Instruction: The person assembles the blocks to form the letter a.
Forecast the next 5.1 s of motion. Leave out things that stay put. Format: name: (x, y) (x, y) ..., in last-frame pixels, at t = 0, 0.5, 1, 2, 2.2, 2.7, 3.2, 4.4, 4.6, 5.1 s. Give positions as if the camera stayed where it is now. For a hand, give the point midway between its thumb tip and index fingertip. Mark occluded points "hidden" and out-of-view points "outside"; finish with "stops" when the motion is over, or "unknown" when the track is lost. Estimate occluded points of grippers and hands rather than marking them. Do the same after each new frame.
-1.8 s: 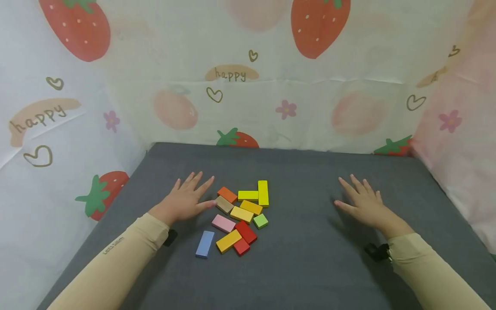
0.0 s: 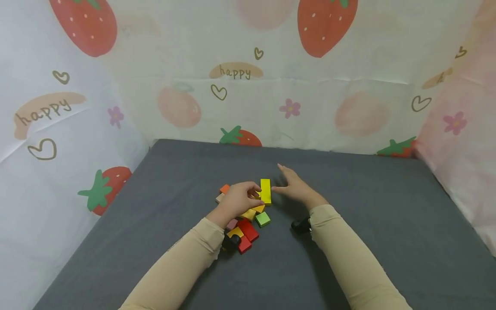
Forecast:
long yellow block: (266, 191) (266, 191) (266, 191) (268, 191) (270, 191) (272, 191) (276, 191) (315, 190) (321, 194) (333, 205)
small green block: (263, 219) (263, 219) (263, 219) (264, 221) (264, 222) (266, 223) (265, 219) (300, 218) (309, 222) (323, 235)
left hand: (259, 195) (260, 206) (257, 215) (258, 218) (258, 218) (260, 218) (261, 216) (292, 214) (300, 218) (313, 230)
right hand: (270, 175) (264, 181) (261, 185) (265, 184) (267, 183) (270, 181) (275, 179) (311, 177) (316, 181) (328, 191)

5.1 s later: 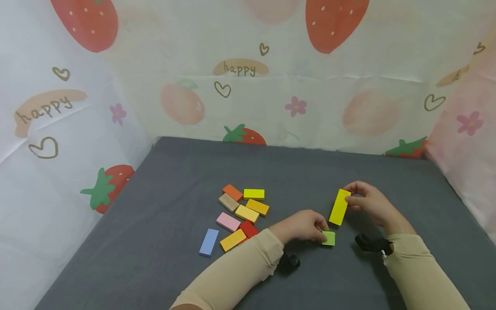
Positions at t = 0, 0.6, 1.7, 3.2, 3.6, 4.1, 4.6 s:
long yellow block: (339, 208) (343, 214) (337, 220) stops
small green block: (329, 239) (335, 242) (337, 244) stops
left hand: (319, 232) (323, 234) (320, 238) (324, 243) stops
right hand: (334, 192) (336, 198) (328, 205) (333, 214) (340, 232) stops

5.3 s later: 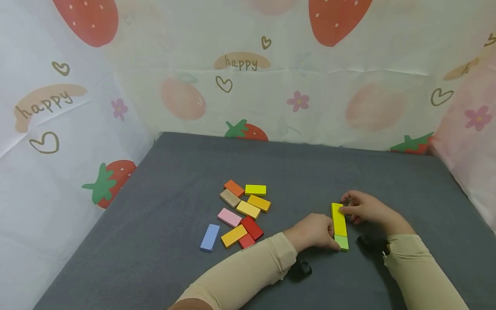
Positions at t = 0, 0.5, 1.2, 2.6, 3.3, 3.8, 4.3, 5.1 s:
amber block: (260, 203) (260, 203) (260, 203) (260, 203) (260, 205) (269, 201) (291, 197) (317, 204)
left hand: (325, 239) (325, 239) (305, 218) (254, 199) (255, 200) (262, 197) (284, 194) (308, 197)

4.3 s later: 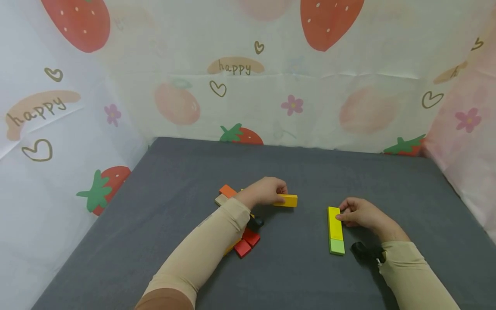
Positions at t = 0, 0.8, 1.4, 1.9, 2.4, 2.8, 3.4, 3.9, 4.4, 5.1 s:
amber block: (286, 201) (312, 206) (316, 205) stops
left hand: (279, 197) (304, 200) (306, 200) (308, 203) (308, 204) (308, 204) (293, 186) (260, 184) (255, 189) (252, 193)

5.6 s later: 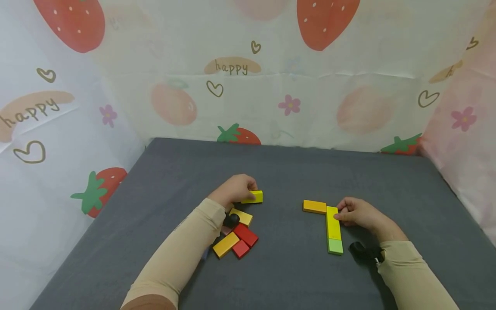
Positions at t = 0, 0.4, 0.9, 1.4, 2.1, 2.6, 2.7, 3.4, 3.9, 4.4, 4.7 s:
short yellow block: (253, 197) (269, 197) (287, 202) (292, 204) (294, 205) (297, 205) (297, 205) (292, 204) stops
left hand: (252, 193) (266, 191) (282, 195) (287, 197) (291, 200) (296, 203) (295, 203) (282, 190) (254, 178) (235, 179) (228, 183)

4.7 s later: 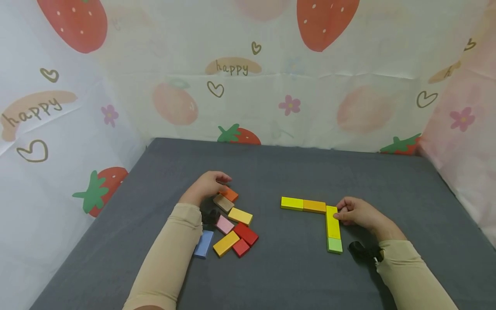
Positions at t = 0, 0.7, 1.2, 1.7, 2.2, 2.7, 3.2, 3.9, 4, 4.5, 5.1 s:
orange block: (229, 194) (229, 193) (229, 192) (234, 191) (255, 192) (292, 207) (322, 230) (335, 262) (336, 263) stops
left hand: (228, 183) (225, 188) (225, 189) (230, 190) (251, 191) (283, 204) (311, 226) (322, 255) (322, 256) (323, 261) (322, 265)

